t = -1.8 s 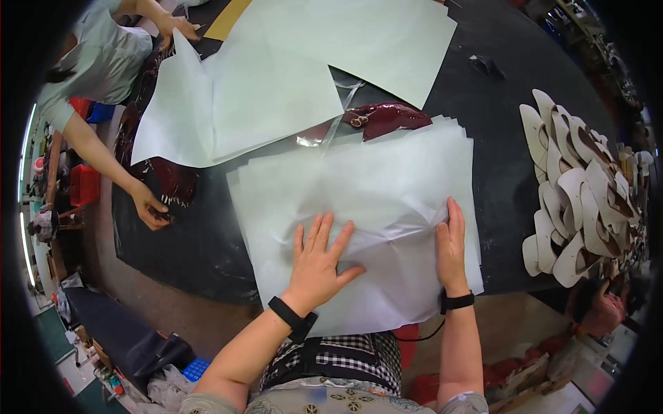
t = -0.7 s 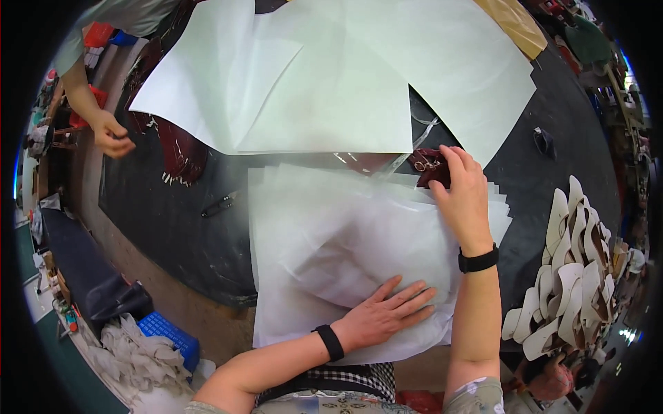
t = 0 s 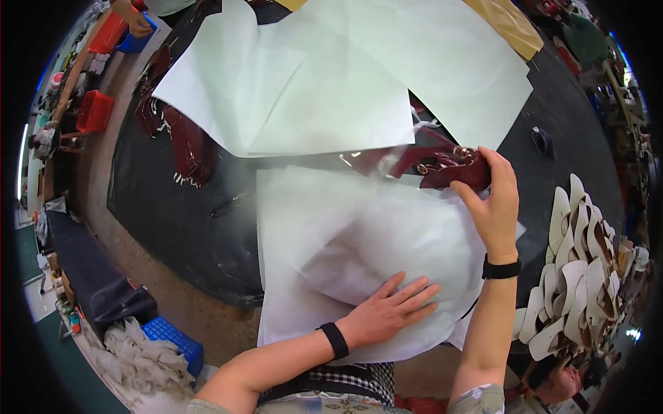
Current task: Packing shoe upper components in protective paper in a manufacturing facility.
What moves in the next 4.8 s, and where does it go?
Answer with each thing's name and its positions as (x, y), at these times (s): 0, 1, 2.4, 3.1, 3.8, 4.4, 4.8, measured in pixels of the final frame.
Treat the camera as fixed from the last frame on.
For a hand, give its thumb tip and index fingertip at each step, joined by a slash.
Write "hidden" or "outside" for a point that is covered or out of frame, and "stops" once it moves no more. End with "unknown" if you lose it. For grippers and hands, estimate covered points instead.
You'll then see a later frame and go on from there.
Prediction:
burgundy patent shoe upper: (440, 166) (382, 271) (356, 284) (366, 283) (368, 290) (449, 357) (449, 357)
white tissue paper sheet: (295, 93) (295, 93) (295, 93) (295, 93) (305, 119) (240, 234) (366, 265)
white tissue paper sheet: hidden hidden hidden hidden (316, 96) (266, 229) (381, 264)
left hand: (408, 317)/(433, 306) (373, 324)/(385, 283) (397, 314)/(418, 280) (255, 145)/(214, 121) (155, 142)/(166, 113) (115, 305)/(106, 249) (283, 328)/(291, 310)
right hand: (459, 186)/(480, 149) (426, 331)/(435, 299) (431, 300)/(457, 269) (468, 306)/(495, 278) (428, 323)/(445, 303) (453, 280)/(448, 286) (441, 342)/(436, 343)

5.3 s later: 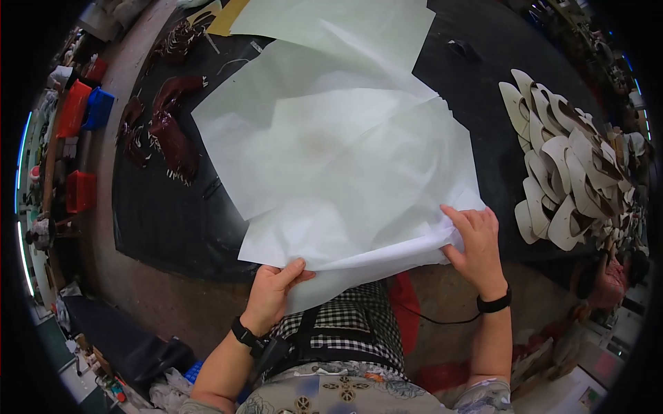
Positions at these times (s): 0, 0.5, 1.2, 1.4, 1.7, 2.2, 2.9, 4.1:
white tissue paper sheet: (352, 186) (332, 196) (299, 191) (311, 200) (301, 173) (297, 155) (348, 180) (350, 186)
white tissue paper sheet: (357, 160) (344, 170) (336, 164) (385, 119) (454, 63) (338, 22) stops
left hand: (299, 261)/(304, 254) (293, 255)/(296, 255) (313, 255)/(315, 244) (293, 253)/(298, 250) (273, 255)/(282, 258) (293, 264)/(288, 259) (233, 272)/(227, 266) (340, 274)/(327, 225)
right hand: (451, 245)/(450, 233) (417, 251)/(417, 241) (370, 199)/(374, 195) (440, 86)/(440, 94) (516, 21)/(509, 19) (394, 110)/(395, 87) (458, 219)/(472, 183) (406, 233)/(435, 182)

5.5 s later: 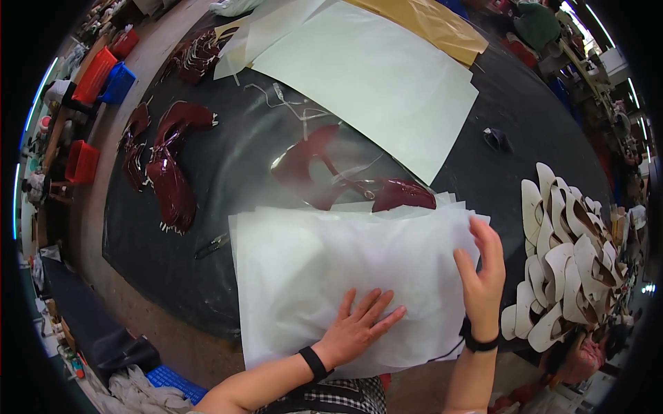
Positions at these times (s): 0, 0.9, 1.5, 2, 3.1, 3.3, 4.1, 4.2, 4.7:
burgundy patent shoe upper: (347, 181) (355, 253) (311, 351) (329, 307) (338, 308) (349, 305) stops
white tissue paper sheet: (352, 279) (352, 279) (352, 279) (352, 279) (352, 279) (352, 279) (372, 253) (369, 251) (352, 255)
left hand: (380, 331)/(401, 308) (381, 332)/(400, 304) (384, 338)/(388, 308) (351, 348)/(352, 310) (387, 336)/(408, 299) (391, 331)/(414, 299) (386, 329)/(406, 292) (386, 330)/(408, 294) (393, 329)/(416, 291)
right hand: (456, 255)/(466, 222) (402, 287)/(384, 228) (371, 387)/(350, 343) (408, 328)/(402, 300) (432, 320)/(454, 297) (454, 319)/(468, 307) (452, 313)/(454, 322) (447, 315)/(450, 320) (423, 306)/(438, 282)

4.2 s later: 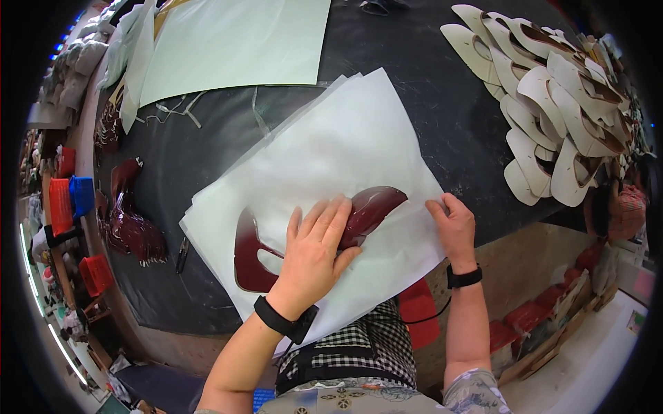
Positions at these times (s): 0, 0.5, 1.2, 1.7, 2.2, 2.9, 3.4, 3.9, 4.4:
burgundy patent shoe upper: (295, 243) (296, 240) (290, 239) (272, 253) (299, 246) (283, 247) (287, 245) stops
white tissue paper sheet: (326, 181) (313, 194) stops
white tissue paper sheet: (238, 43) (238, 43) (238, 43) (238, 43) (238, 43) (238, 43) (208, 41) (213, 38) (224, 35)
left hand: (353, 252)/(347, 201) (360, 247)/(355, 194) (360, 245)/(353, 192) (358, 235)/(349, 187) (298, 274)/(275, 234) (353, 242)/(348, 222) (352, 243)/(353, 219) (359, 240)/(353, 221) (357, 239)/(351, 220)
right hand: (432, 205)/(440, 210) (376, 206)/(381, 172) (392, 186)/(390, 166) (352, 229)/(348, 187) (349, 227)/(352, 191) (359, 145)/(360, 99) (305, 79)/(297, 66) (302, 82)/(307, 81) (318, 53)/(323, 57)

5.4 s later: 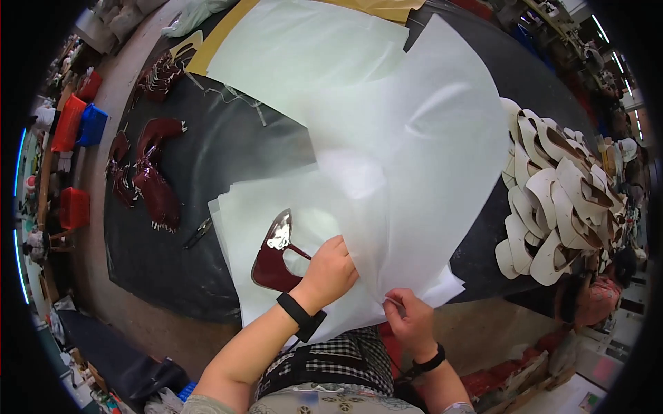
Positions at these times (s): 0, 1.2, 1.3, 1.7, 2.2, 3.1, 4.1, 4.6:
white tissue paper sheet: (414, 166) (326, 230) (330, 231) (334, 232) (336, 237) (330, 240) stops
left hand: (362, 264)/(369, 252) (299, 325)/(310, 321) (305, 351)/(311, 343) (341, 290)/(332, 243) (331, 311)/(313, 265) (371, 276)/(376, 233) (378, 276)/(381, 234) (379, 276)/(381, 236)
right hand: (386, 304)/(389, 296) (351, 272)/(361, 236) (345, 278)/(349, 237) (366, 292)/(355, 255) (372, 257)/(380, 221) (387, 229)/(391, 212) (388, 94)/(402, 91) (366, 129)/(365, 105)

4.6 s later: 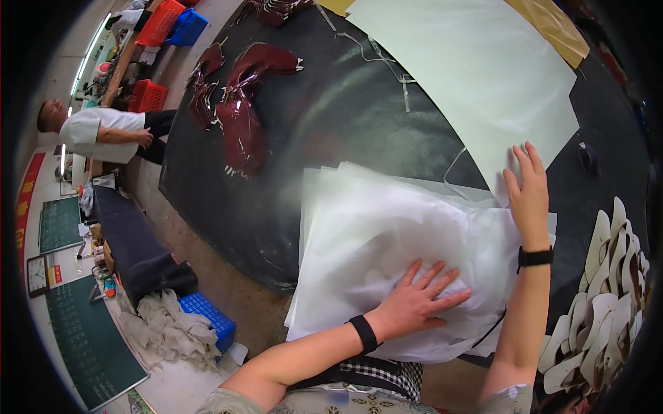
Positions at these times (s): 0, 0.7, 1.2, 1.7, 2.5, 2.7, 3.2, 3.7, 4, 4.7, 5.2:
left hand: (442, 323)/(468, 292) (441, 319)/(465, 287) (435, 310)/(462, 275) (434, 304)/(463, 266) (438, 307)/(464, 261) (436, 304)/(462, 257) (435, 304)/(463, 268) (429, 310)/(454, 271) (429, 314)/(457, 277) (456, 325)/(486, 307) (465, 317)/(490, 303)
right hand: (509, 174)/(519, 147) (493, 296)/(509, 277) (445, 322)/(481, 310) (407, 351)/(413, 345) (397, 332)/(404, 325) (391, 327)/(399, 315) (425, 340)/(433, 333) (490, 297)/(511, 279) (478, 285)/(491, 267) (486, 285)/(493, 266) (521, 269)/(532, 266)

